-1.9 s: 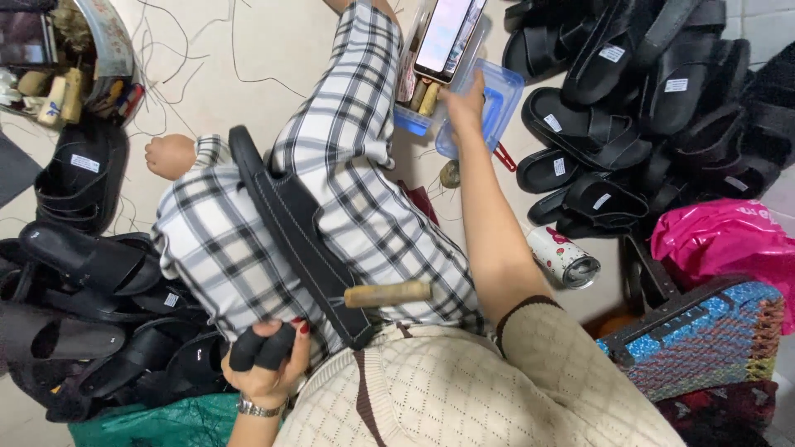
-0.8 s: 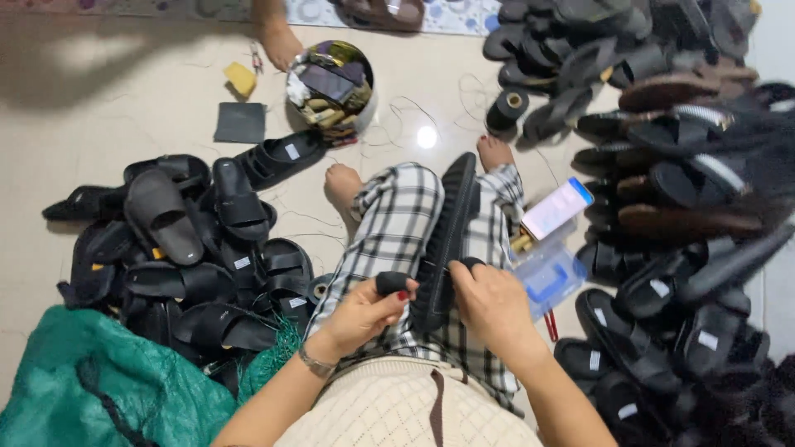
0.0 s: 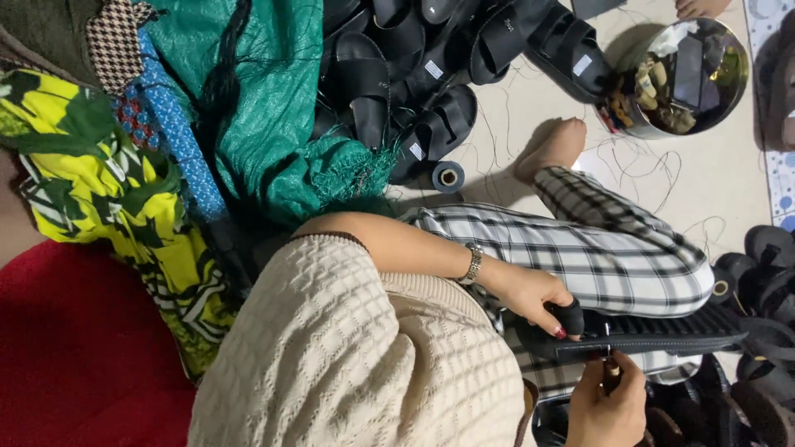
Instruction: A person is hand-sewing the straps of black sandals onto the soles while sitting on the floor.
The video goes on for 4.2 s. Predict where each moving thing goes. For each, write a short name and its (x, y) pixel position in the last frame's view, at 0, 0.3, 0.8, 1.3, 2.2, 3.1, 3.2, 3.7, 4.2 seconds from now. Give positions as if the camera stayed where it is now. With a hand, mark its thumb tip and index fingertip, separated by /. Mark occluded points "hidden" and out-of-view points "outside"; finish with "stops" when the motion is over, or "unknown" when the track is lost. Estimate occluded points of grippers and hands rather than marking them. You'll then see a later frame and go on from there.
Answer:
black sandal with white stitching: (640, 335) (640, 339) (645, 330) (650, 334) (647, 327) (662, 327) (718, 340) (735, 301) (784, 363)
wooden-handled sewing awl: (610, 369) (612, 374) (615, 365) (622, 369) (603, 344) hidden hidden hidden outside
left hand: (553, 333)/(571, 338) (554, 336)/(573, 342) (555, 332)/(572, 337) (562, 331)/(581, 338) (545, 325)/(558, 330) (541, 354)/(524, 294) (543, 309)/(538, 277) (690, 273)/(676, 252) (672, 333)/(655, 311)
right hand: (597, 366)/(617, 360) (600, 370)/(619, 366) (602, 365)/(623, 357) (608, 366)/(630, 357) (593, 362)/(624, 355) (632, 373)/(645, 367) (705, 400)/(723, 397) (651, 429)/(678, 433) (659, 340)/(777, 319)

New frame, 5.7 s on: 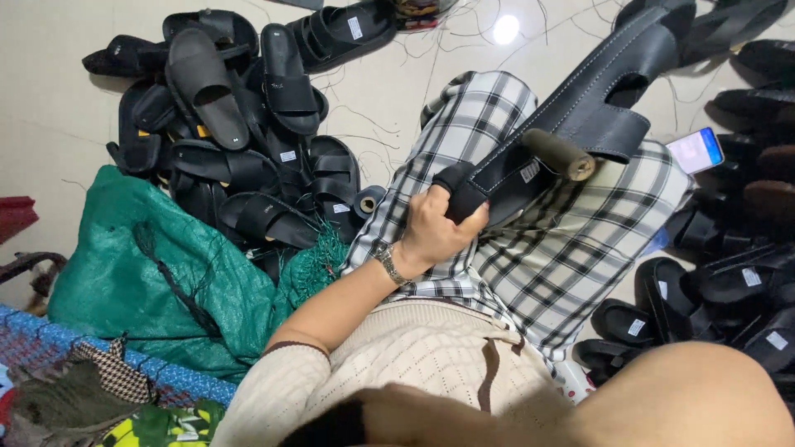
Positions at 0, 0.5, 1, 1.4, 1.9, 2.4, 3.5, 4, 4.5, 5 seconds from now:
black sandal with white stitching: (565, 118) (570, 119) (556, 116) (562, 68) (390, 60) (374, 90) (376, 97) (351, 113) (369, 111) (355, 116)
wooden-handled sewing awl: (555, 153) (542, 144) (529, 142) (495, 84) (319, 61) (305, 92) (307, 99) (281, 122) (293, 113) (281, 119)
left hand: (488, 199)/(468, 173) (489, 201)/(471, 170) (475, 198)/(455, 169) (407, 173)/(358, 174) (371, 117)/(376, 121) (364, 139)/(353, 149) (368, 137)/(363, 147) (350, 157)/(343, 167) (360, 165)/(350, 175) (357, 156)/(350, 164)

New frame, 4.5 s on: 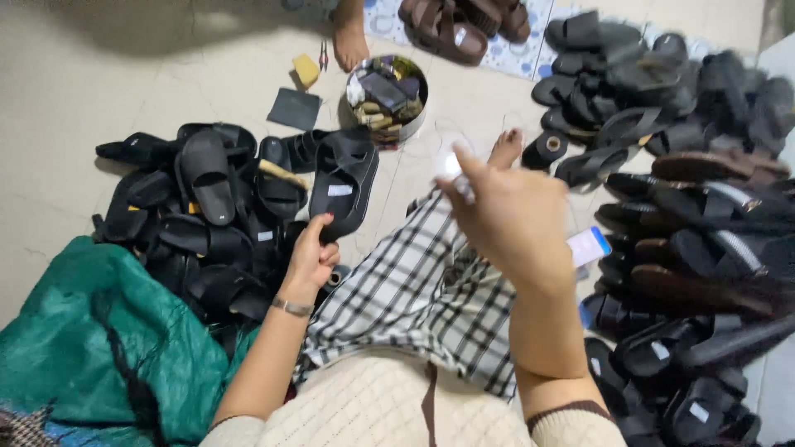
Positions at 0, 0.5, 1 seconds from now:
black sandal with white stitching: (344, 181) (333, 183) (393, 162)
wooden-handled sewing awl: (284, 175) (274, 177) (314, 146)
left hand: (332, 221)/(322, 230) (330, 213)/(323, 221) (353, 229)/(346, 222)
right hand: (441, 189)/(452, 167) (403, 184)/(406, 175) (489, 293)/(492, 260)

